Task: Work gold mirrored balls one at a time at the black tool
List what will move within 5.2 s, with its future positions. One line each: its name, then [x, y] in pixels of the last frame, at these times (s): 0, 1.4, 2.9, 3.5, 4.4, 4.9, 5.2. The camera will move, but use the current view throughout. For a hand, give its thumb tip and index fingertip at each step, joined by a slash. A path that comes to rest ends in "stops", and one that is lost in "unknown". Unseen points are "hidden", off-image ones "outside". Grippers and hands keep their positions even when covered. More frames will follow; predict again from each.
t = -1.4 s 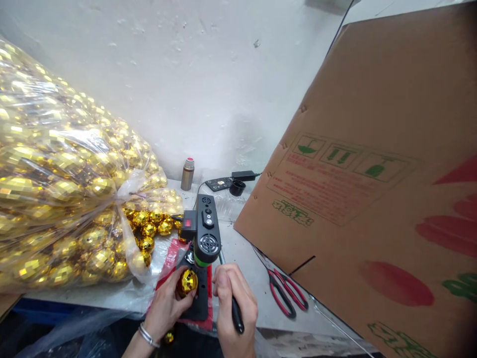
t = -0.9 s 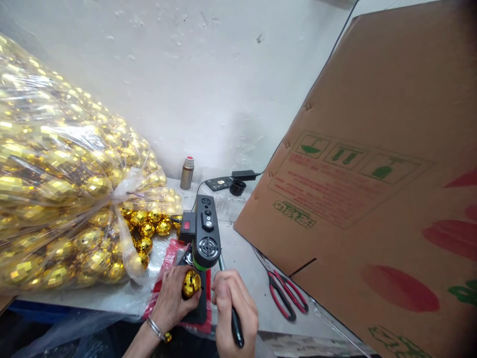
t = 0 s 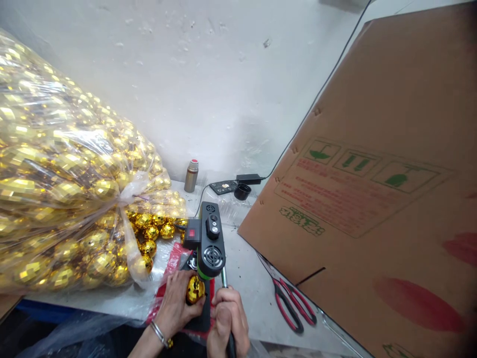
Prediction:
gold mirrored ball: hidden [180, 241] [174, 248] [189, 288] [195, 289] stops
black-handled drill press lever: [230, 340] [222, 340] [238, 336] [246, 330] [231, 340] [230, 341] [229, 343]
left hand: [199, 294]/[197, 281] [197, 293]/[198, 274] [181, 248]/[175, 234] [193, 288]/[186, 272] [198, 301]/[195, 276] stops
right hand: [226, 306]/[209, 318] [221, 307]/[206, 320] [226, 296]/[213, 315] [230, 285]/[219, 310] [225, 304]/[210, 321] [224, 309]/[209, 321] [224, 309]/[208, 319]

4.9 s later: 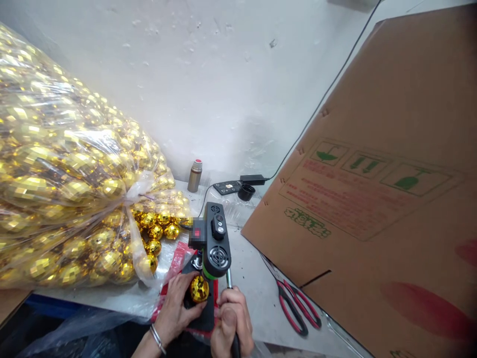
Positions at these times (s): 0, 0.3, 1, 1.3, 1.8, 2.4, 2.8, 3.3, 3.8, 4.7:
gold mirrored ball: [199, 289] [199, 291] [196, 297] [182, 351] hidden hidden hidden hidden hidden hidden
gold mirrored ball: [171, 231] [171, 231] [171, 231] [171, 231] [174, 229] [185, 281] [195, 285] [199, 289] stops
black-handled drill press lever: [236, 341] [235, 343] [250, 329] [241, 339] [241, 340] [253, 328] [249, 335] [238, 344] [236, 342] [229, 341]
left hand: [202, 299]/[199, 276] [201, 299]/[199, 275] [195, 307]/[194, 280] [176, 273]/[178, 256] [181, 232]/[173, 226] [187, 278]/[184, 265] [197, 294]/[193, 271] [203, 301]/[202, 277] stops
right hand: [230, 309]/[214, 320] [230, 309]/[213, 318] [236, 290]/[223, 305] [234, 295]/[218, 315] [232, 299]/[218, 318] [236, 284]/[227, 308] [233, 292]/[222, 308] [229, 303]/[216, 318] [231, 307]/[216, 318] [226, 310]/[211, 318]

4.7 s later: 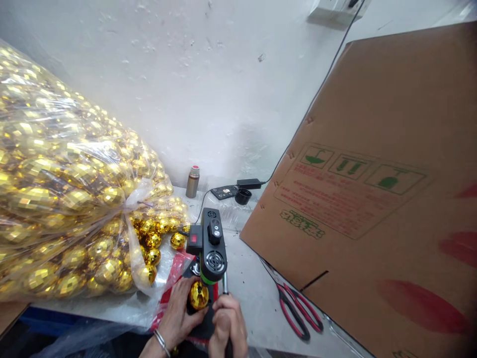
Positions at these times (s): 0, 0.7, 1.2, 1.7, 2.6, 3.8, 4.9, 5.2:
gold mirrored ball: [177, 242] [177, 242] [177, 240] [171, 266] [197, 295] [199, 297] [192, 310] hidden
black-handled drill press lever: [229, 346] [246, 336] [242, 340] [243, 341] [245, 341] [235, 346] [252, 322] [240, 340]
right hand: [225, 314]/[211, 324] [233, 290]/[220, 312] [232, 295]/[216, 318] [233, 296]/[219, 314] [230, 298]/[218, 313] [229, 310]/[214, 324] [234, 285]/[222, 305] [231, 298]/[217, 316]

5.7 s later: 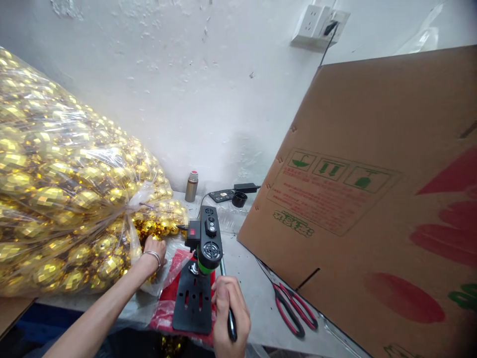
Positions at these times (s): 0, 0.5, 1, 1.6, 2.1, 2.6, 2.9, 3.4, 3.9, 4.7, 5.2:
gold mirrored ball: [153, 256] [169, 269] [190, 286] [196, 291] [196, 290] [196, 291] [196, 290] [196, 289] [186, 334] hidden hidden
gold mirrored ball: hidden hidden [164, 273] [164, 273] [164, 273] [164, 273] [164, 273] [164, 273] [164, 273] [161, 280] [184, 287]
black-handled drill press lever: [231, 322] [238, 309] [238, 313] [229, 324] [228, 326] [228, 331] [227, 329] [214, 326] [235, 305] [232, 317] [234, 318]
left hand: [174, 252]/[168, 253] [170, 261]/[168, 255] [194, 294]/[189, 277] [200, 304]/[199, 283] [201, 304]/[200, 283] [200, 303]/[199, 281] [201, 302]/[199, 279] [202, 301]/[198, 277] [189, 351]/[185, 303] [161, 274]/[163, 268] [188, 285]/[182, 270]
right hand: [223, 287]/[212, 302] [225, 275]/[214, 292] [225, 279]/[214, 293] [221, 293]/[208, 308] [223, 297]/[209, 310] [222, 298]/[208, 308] [222, 296]/[208, 308] [214, 308]/[202, 309] [225, 269]/[216, 293] [223, 281]/[212, 298] [224, 282]/[214, 299]

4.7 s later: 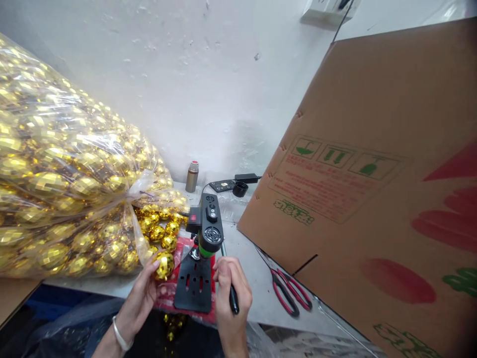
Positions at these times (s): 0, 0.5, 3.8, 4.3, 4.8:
gold mirrored ball: [163, 266] [185, 272] hidden hidden hidden
gold mirrored ball: [169, 244] [169, 244] [170, 242] [177, 247] [188, 255]
left hand: [163, 260]/[165, 255] [189, 271]/[183, 257] [174, 242]/[170, 246] [181, 264]/[173, 247] [189, 268]/[184, 258]

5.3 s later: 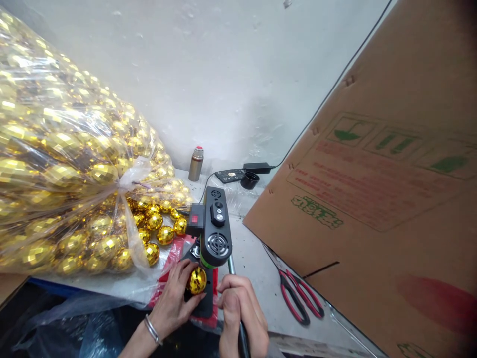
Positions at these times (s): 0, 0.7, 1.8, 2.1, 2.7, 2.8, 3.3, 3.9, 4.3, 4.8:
gold mirrored ball: [165, 236] [165, 236] [165, 236] [165, 236] [158, 241] [160, 237] [170, 282] [196, 280] [195, 288] [196, 281]
black-handled drill press lever: [243, 338] [236, 333] [225, 330] [255, 330] [241, 337] [239, 336] [248, 333] [250, 333] [250, 334] [235, 340]
left hand: [197, 291]/[198, 266] [201, 288]/[200, 268] [201, 290]/[201, 268] [198, 293]/[199, 268] [170, 250]/[181, 241] [171, 246]/[182, 239] [177, 264]/[178, 264] [199, 279]/[192, 257] [198, 288]/[197, 265] [200, 289]/[201, 265]
right hand: [231, 292]/[214, 309] [228, 296]/[212, 312] [221, 305]/[208, 313] [236, 277]/[220, 300] [232, 288]/[214, 306] [232, 290]/[214, 308] [233, 286]/[218, 304] [232, 282]/[220, 299] [233, 282]/[219, 298] [227, 296]/[211, 308]

